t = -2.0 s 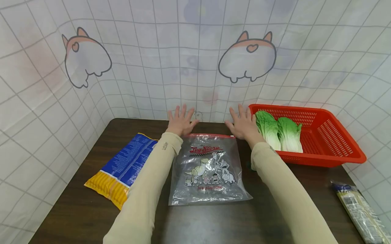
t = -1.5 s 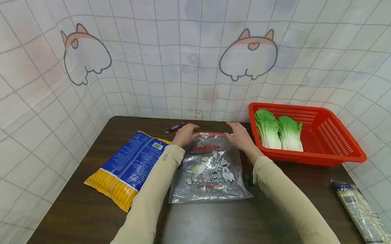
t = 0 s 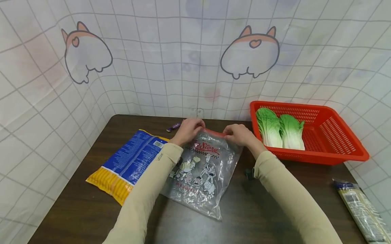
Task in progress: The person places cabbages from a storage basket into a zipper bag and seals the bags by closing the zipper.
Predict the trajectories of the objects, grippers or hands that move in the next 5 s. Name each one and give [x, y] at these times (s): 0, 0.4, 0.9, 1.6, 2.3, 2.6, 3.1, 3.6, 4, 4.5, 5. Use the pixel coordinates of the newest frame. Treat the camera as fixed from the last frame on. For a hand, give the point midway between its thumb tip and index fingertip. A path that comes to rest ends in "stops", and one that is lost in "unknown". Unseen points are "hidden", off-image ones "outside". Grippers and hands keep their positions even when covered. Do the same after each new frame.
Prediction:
clear printed zipper bag with red zipper: [203, 169] [215, 137] [219, 113] [221, 122] [223, 126] [223, 123] [216, 119] [222, 121] [224, 117] [220, 124] [220, 127]
left hand: [203, 127] [212, 101] [233, 95] [228, 108] [230, 107] [224, 103] [226, 109] [217, 114] [217, 109] [218, 108] [218, 114]
right hand: [223, 136] [236, 108] [237, 102] [234, 115] [236, 108] [237, 105] [237, 120] [242, 121] [243, 115] [240, 122] [243, 122]

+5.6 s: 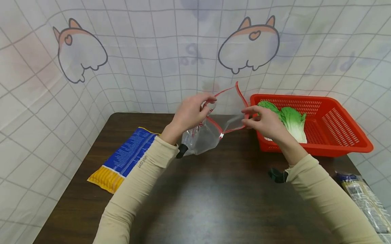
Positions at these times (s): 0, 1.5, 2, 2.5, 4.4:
left hand: [210, 104] [218, 113] stops
right hand: [241, 117] [256, 111] [281, 104] [297, 104] unknown

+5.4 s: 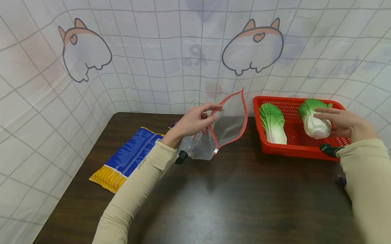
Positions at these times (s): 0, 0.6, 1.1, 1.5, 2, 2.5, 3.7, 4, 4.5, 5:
green and white napa cabbage: [315, 119] [304, 101] [284, 102] [274, 98] [264, 103] [255, 106] [243, 130] [243, 130] [240, 132] [239, 129]
right hand: [307, 111] [303, 100] [290, 100] [282, 103] [273, 108] [268, 110] [243, 127] [242, 126] [239, 128] [236, 124]

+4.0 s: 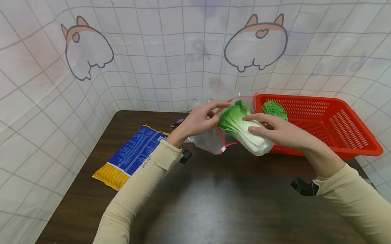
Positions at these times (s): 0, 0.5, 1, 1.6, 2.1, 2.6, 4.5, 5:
clear printed zipper bag with red zipper: [214, 129] [216, 131] [218, 132] [217, 132] [215, 132] [220, 132] [233, 132] [227, 115]
green and white napa cabbage: [246, 128] [243, 130] [241, 127] [236, 127] [232, 128] [228, 132] [229, 136] [216, 123]
left hand: [222, 112] [225, 116] [226, 118] [226, 114] [227, 115] [223, 106] [207, 145] [188, 105]
right hand: [245, 124] [242, 126] [238, 123] [234, 126] [232, 125] [240, 116] [253, 92] [262, 86]

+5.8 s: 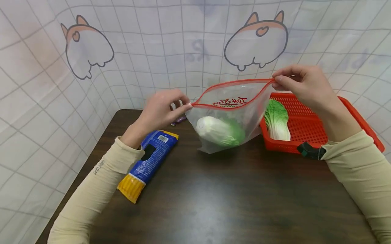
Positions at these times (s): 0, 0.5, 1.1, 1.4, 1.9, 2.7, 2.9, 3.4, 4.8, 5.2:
clear printed zipper bag with red zipper: [228, 117] [232, 131] [234, 135] [236, 133] [234, 126] [234, 124] [234, 124] [233, 120] [227, 126] [227, 126]
green and white napa cabbage: [220, 131] [226, 139] [229, 142] [230, 141] [228, 137] [224, 137] [225, 139] [225, 140] [212, 125] [213, 125]
left hand: [190, 108] [214, 112] [233, 121] [231, 116] [223, 107] [215, 102] [220, 109] [208, 102] [212, 119] [211, 118]
right hand: [270, 82] [258, 87] [256, 89] [254, 90] [249, 109] [258, 113] [255, 112] [256, 101] [246, 122] [248, 126]

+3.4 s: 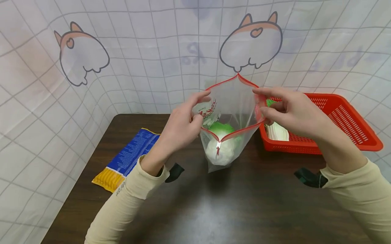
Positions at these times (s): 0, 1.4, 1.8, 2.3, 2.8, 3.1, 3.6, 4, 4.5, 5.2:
clear printed zipper bag with red zipper: [229, 122] [224, 128] [224, 128] [224, 129] [224, 129] [224, 129] [222, 130] [223, 130] [222, 130] [220, 131]
green and white napa cabbage: [221, 143] [209, 127] stops
green and white napa cabbage: [276, 125] [276, 125] [276, 125] [276, 125] [276, 125] [276, 125] [276, 125] [273, 121] [285, 121] [285, 117]
left hand: [203, 105] [209, 121] stops
right hand: [252, 103] [243, 124] [245, 127] [262, 118] [276, 105] [280, 102] [278, 112] [271, 121] [282, 120] [284, 117]

